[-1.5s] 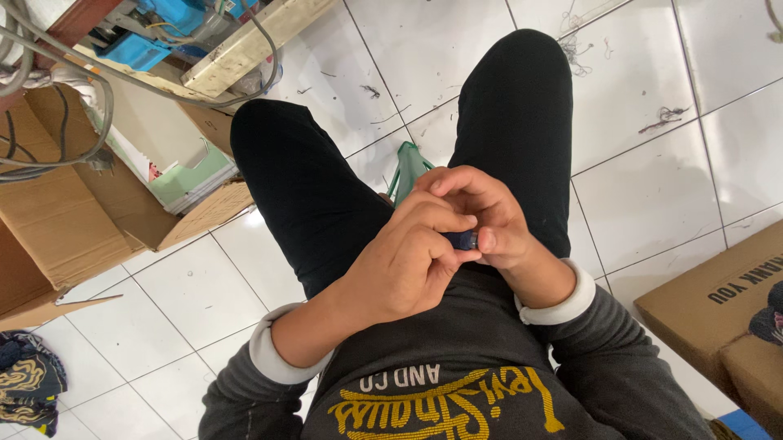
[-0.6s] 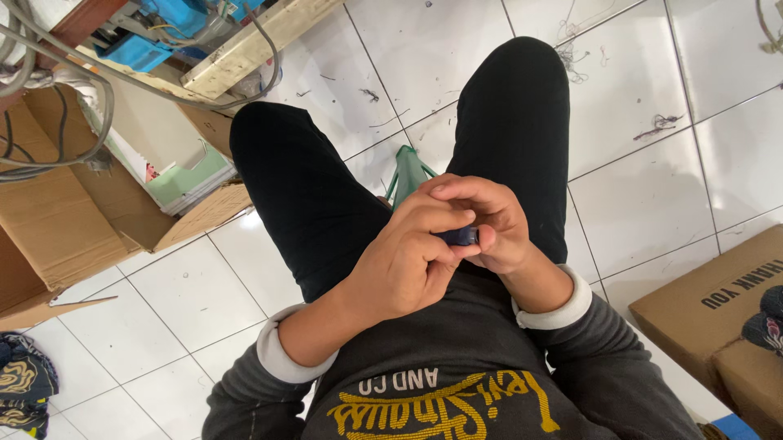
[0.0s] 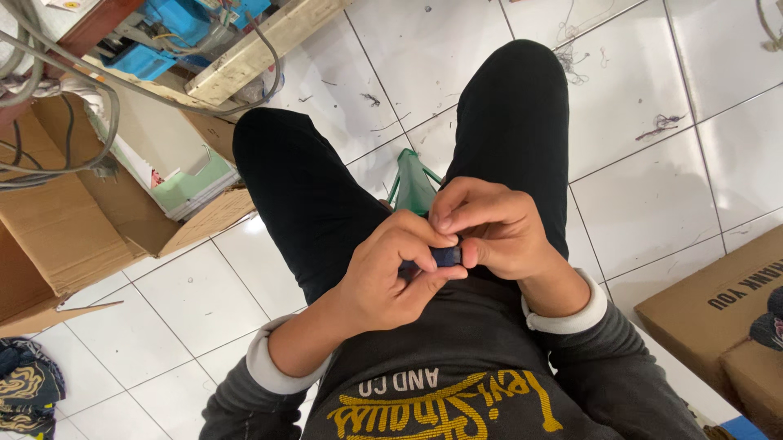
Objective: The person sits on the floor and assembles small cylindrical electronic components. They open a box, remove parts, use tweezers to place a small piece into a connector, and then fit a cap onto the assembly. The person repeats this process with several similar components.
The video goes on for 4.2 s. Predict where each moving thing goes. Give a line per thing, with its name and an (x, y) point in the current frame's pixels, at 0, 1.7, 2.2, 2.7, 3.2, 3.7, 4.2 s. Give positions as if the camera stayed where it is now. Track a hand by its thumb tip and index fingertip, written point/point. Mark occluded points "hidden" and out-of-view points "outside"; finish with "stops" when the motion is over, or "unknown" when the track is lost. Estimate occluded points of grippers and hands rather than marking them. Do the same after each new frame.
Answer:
navy blue cylindrical spool: (444, 257) (341, 205) (317, 207) (292, 174) (304, 184) (332, 219) (374, 250)
small round dark cap: hidden hidden hidden hidden (341, 157) (368, 203) (408, 240)
left hand: (460, 274)/(429, 260) (366, 188)/(357, 181) (336, 187)/(333, 176) (309, 154)/(315, 143) (348, 194)/(306, 164) (385, 223)/(344, 205) (427, 247)/(384, 220)
right hand: (471, 261)/(446, 229) outside unknown

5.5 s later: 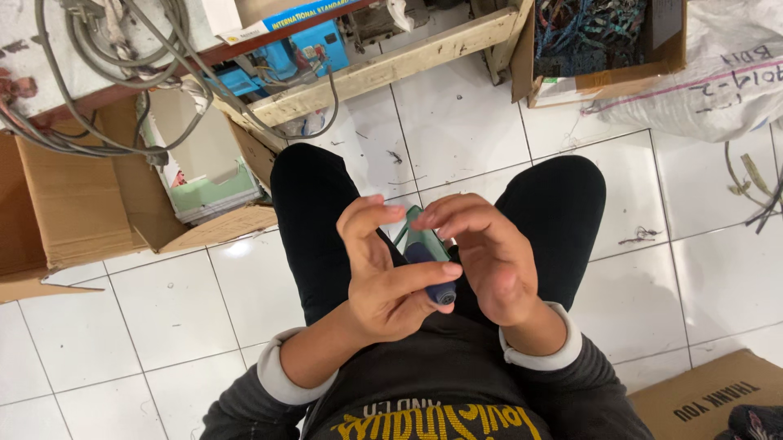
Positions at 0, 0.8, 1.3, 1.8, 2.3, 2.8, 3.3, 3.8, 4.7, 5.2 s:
navy blue cylindrical spool: (432, 275) (456, 268) (452, 267) (445, 266) (431, 268) (437, 268) (440, 253) (487, 280) (486, 310) (469, 304)
left hand: (454, 310)/(451, 273) (470, 283)/(464, 254) (467, 281)/(454, 252) (458, 281)/(446, 253) (424, 279)/(427, 249) (418, 242)/(443, 235) (434, 250)/(451, 240) (486, 286)/(497, 260) (505, 320)/(493, 289) (497, 323)/(459, 291)
right hand: (503, 280)/(439, 227) (467, 257)/(442, 272) (472, 259)/(434, 267) (474, 260)/(426, 266) (447, 327)/(458, 236) (424, 322)/(448, 224) (436, 312)/(448, 207) (519, 325)/(502, 244) (536, 353)/(545, 283) (512, 393)/(534, 303)

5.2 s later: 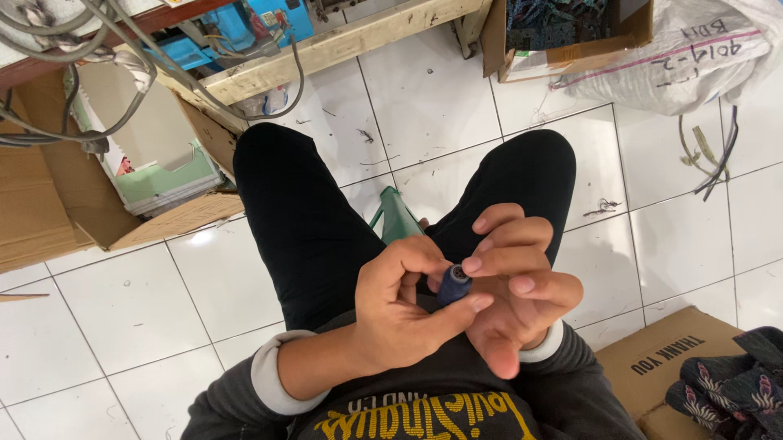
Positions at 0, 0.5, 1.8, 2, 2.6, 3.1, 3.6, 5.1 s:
navy blue cylindrical spool: (453, 286) (476, 275) (468, 212) (449, 211) (417, 200) outside outside outside
black cylindrical spool: hidden hidden hidden hidden hidden hidden outside (411, 179)
left hand: (482, 304)/(443, 275) (475, 288)/(462, 266) (433, 236)/(440, 230) (433, 220)/(444, 207) (422, 198)/(428, 188) outside outside (415, 197)/(414, 144)
right hand: (501, 374)/(520, 283) (537, 341)/(513, 235) (531, 176)/(475, 172) (508, 181)/(456, 171) (450, 174)/(420, 160) (421, 76)/(387, 101) (392, 90)/(378, 115) (496, 139)/(509, 119)

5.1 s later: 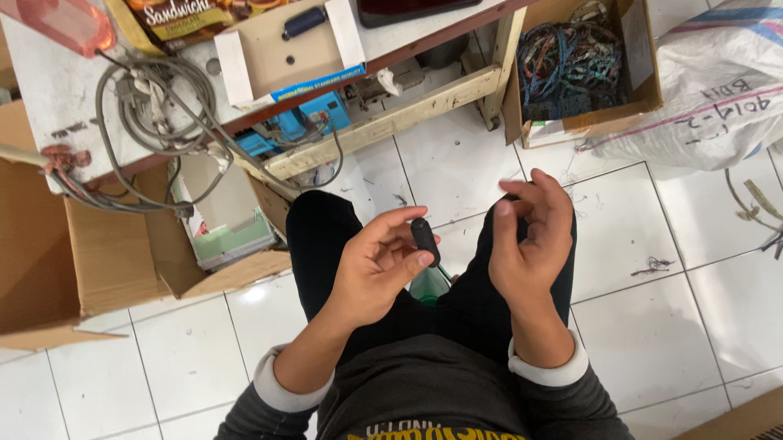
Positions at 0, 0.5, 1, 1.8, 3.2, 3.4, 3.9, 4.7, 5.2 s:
black cylindrical spool: (425, 242) (429, 250) (424, 252) (410, 246) (384, 243) (381, 245) (407, 248) (425, 260) (429, 273)
left hand: (428, 257)/(427, 212) (432, 266)/(427, 219) (421, 259)/(426, 224) (429, 265)/(420, 242) (412, 248)/(395, 244) (403, 237)/(398, 237) (415, 257)/(405, 219) (429, 274)/(428, 248) (435, 277)/(428, 260)
right hand: (499, 207)/(510, 189) (443, 230)/(438, 230) (464, 228)/(454, 232) (435, 246)/(432, 243) (394, 268)/(411, 255) (404, 259)/(413, 247) (419, 263)/(426, 243) (439, 234)/(424, 269) (456, 270)/(429, 241)

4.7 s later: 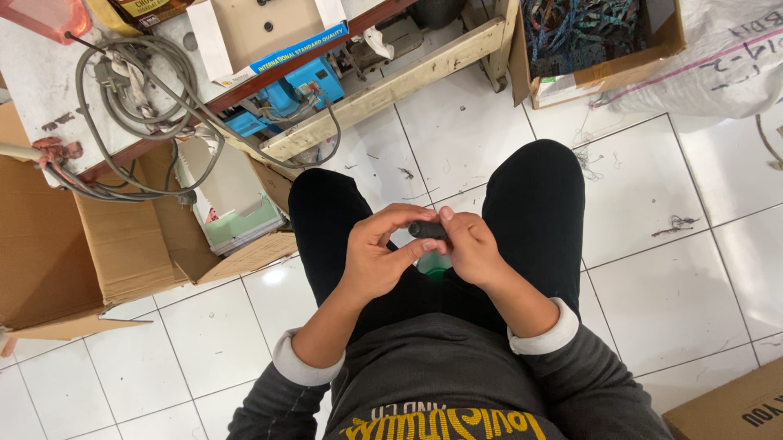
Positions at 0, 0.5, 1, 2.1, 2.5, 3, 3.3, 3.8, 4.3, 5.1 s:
black cylindrical spool: (428, 230) (430, 242) (426, 241) (430, 223) (420, 227) (436, 262) (437, 264) (431, 272) (433, 259) (477, 282)
left hand: (432, 244)/(430, 216) (437, 245)/(428, 228) (436, 247)/(424, 229) (429, 226)/(426, 209) (428, 235)/(435, 218) (428, 247)/(457, 246) (427, 257)/(456, 261) (418, 257)/(449, 264) (418, 243)/(450, 244) (474, 288)/(489, 266)
right hand: (442, 201)/(429, 239) (459, 237)/(430, 209) (436, 250)/(453, 239) (427, 221)/(443, 202) (413, 272)/(434, 204) (418, 293)/(445, 223) (421, 296)/(453, 222) (424, 301)/(441, 236) (428, 315)/(445, 224) (603, 306)/(500, 238)

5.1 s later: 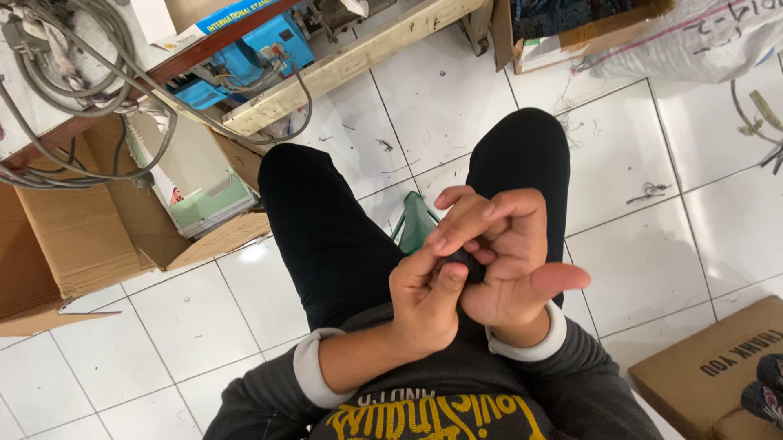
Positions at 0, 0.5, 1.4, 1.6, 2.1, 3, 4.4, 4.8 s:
navy blue cylindrical spool: hidden hidden hidden hidden hidden hidden outside (319, 76)
black cylindrical spool: (462, 265) (426, 239) (420, 243) (425, 239) (412, 223) (374, 207) outside outside
left hand: (460, 271)/(474, 247) (411, 243)/(433, 222) (400, 236)/(434, 234) (402, 239)/(437, 255) (398, 213)/(448, 237) (384, 186)/(409, 190) outside (346, 86)/(305, 62)
right hand: (593, 289)/(487, 219) (464, 281)/(464, 211) (414, 259)/(436, 226) (414, 259)/(432, 214) (409, 257)/(425, 183) (407, 208)/(407, 184) (392, 142)/(394, 144) (389, 148)/(392, 147)

